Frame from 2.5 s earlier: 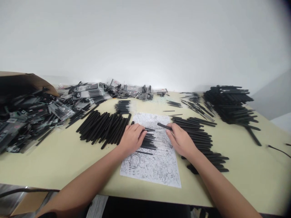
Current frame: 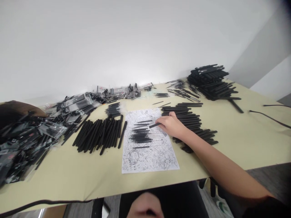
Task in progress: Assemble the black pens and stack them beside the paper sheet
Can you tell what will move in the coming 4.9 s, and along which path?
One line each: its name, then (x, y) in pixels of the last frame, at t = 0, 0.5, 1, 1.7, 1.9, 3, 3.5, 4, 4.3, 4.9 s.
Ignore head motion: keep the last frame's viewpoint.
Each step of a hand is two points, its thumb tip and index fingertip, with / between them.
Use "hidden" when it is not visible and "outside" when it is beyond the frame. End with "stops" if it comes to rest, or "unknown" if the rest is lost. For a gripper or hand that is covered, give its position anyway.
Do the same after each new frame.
black pen barrel: (157, 124) (158, 121) (160, 117) (160, 117) (161, 116) (165, 114) (166, 113) (164, 115) stops
right hand: (159, 123)/(156, 125) (160, 120)/(157, 121) (158, 120)/(160, 117) (157, 120)/(161, 116) (157, 119)/(162, 115) (159, 117)/(166, 113) (160, 116)/(167, 112) (158, 118)/(165, 114) stops

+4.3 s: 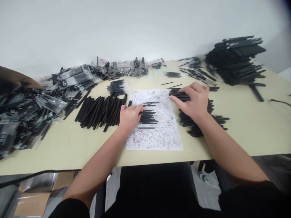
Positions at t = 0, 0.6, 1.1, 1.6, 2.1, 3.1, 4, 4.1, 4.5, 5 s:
black pen barrel: (176, 94) (174, 96) (172, 98) (163, 107) (168, 105) (170, 105) (170, 105) (170, 105) (170, 104) (163, 109)
thin pen refill: hidden hidden (143, 106) (150, 111) (151, 111) (152, 111) (154, 109) (154, 109) (154, 109) (152, 112)
left hand: (138, 111)/(142, 111) (135, 112)/(142, 110) (137, 111)/(142, 110) (149, 112)/(148, 111) (147, 111)/(145, 111) (145, 112)/(144, 111) (146, 114)/(148, 109) (146, 113)/(148, 110) (147, 113)/(149, 109) (150, 115)/(152, 111)
right hand: (170, 97)/(177, 94) (168, 100)/(176, 95) (166, 102)/(173, 97) (156, 113)/(165, 107) (159, 110)/(172, 107) (161, 108)/(171, 105) (160, 108)/(174, 106) (161, 108)/(173, 106) (161, 107)/(173, 105) (157, 113)/(167, 107)

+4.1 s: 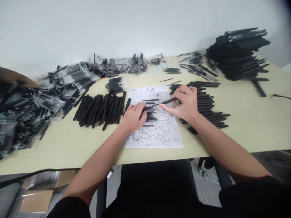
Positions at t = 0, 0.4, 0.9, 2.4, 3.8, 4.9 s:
black pen barrel: (169, 102) (170, 101) (162, 106) (157, 106) (157, 109) (173, 144)
left hand: (145, 111)/(147, 107) (146, 111)/(148, 107) (149, 113)/(151, 109) (147, 112)/(149, 108) (145, 111)/(150, 107) (163, 131)/(164, 127)
right hand: (160, 105)/(173, 103) (160, 104)/(172, 102) (156, 110)/(167, 104) (162, 106)/(160, 105) (161, 114)/(159, 109) (154, 121)/(154, 121)

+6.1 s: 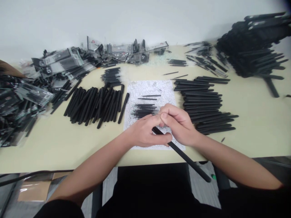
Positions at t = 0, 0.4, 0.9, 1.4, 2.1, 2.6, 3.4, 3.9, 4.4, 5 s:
black pen barrel: (180, 153) (180, 152) (180, 149) (181, 148) (158, 99) (154, 99) (157, 100) (157, 100) (155, 100) (157, 104)
left hand: (168, 136)/(162, 131) (167, 134)/(163, 130) (168, 134)/(161, 130) (169, 133)/(161, 128) (146, 105)/(145, 102) (141, 106)/(144, 102) (142, 107)/(145, 103) (142, 107)/(145, 103) (141, 106)/(145, 103) (143, 108)/(147, 103)
right hand: (161, 115)/(163, 125) (163, 114)/(165, 125) (161, 109)/(165, 123) (160, 112)/(164, 122) (171, 99)/(168, 95) (171, 96)/(168, 100) (170, 100)/(171, 97) (171, 99)/(172, 102) (170, 100)/(170, 103) (170, 98)/(174, 111)

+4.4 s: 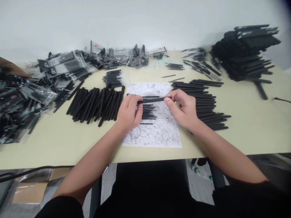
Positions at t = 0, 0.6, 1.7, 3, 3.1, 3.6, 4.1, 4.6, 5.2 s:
black pen barrel: (154, 100) (155, 103) (153, 90) (119, 93) (113, 96) hidden hidden hidden hidden
left hand: (140, 105)/(144, 102) (142, 107)/(146, 103) (140, 101)/(136, 93) (123, 92)/(119, 95) (116, 95)/(114, 98) (112, 95)/(102, 94) (119, 95)/(112, 85) (121, 96)/(109, 88) (130, 100)/(121, 85)
right hand: (166, 99)/(167, 103) (167, 98)/(170, 110) (174, 93)/(172, 101) (151, 124)/(151, 114) (151, 124)/(151, 113) (149, 121)/(152, 114) (150, 121)/(152, 116) (170, 95)/(169, 93) (181, 90)/(183, 83)

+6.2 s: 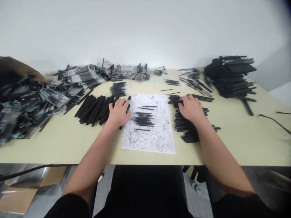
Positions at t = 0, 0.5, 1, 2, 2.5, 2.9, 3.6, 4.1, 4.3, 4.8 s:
left hand: (128, 110)/(129, 101) (129, 109)/(133, 101) (131, 109)/(133, 103) (144, 112)/(144, 110) (144, 112)/(143, 112) (146, 113)/(143, 108) (145, 113)/(143, 110) stops
right hand: (180, 103)/(179, 101) (179, 102)/(179, 100) (180, 100)/(178, 98) (159, 111)/(157, 109) (157, 113)/(157, 110) stops

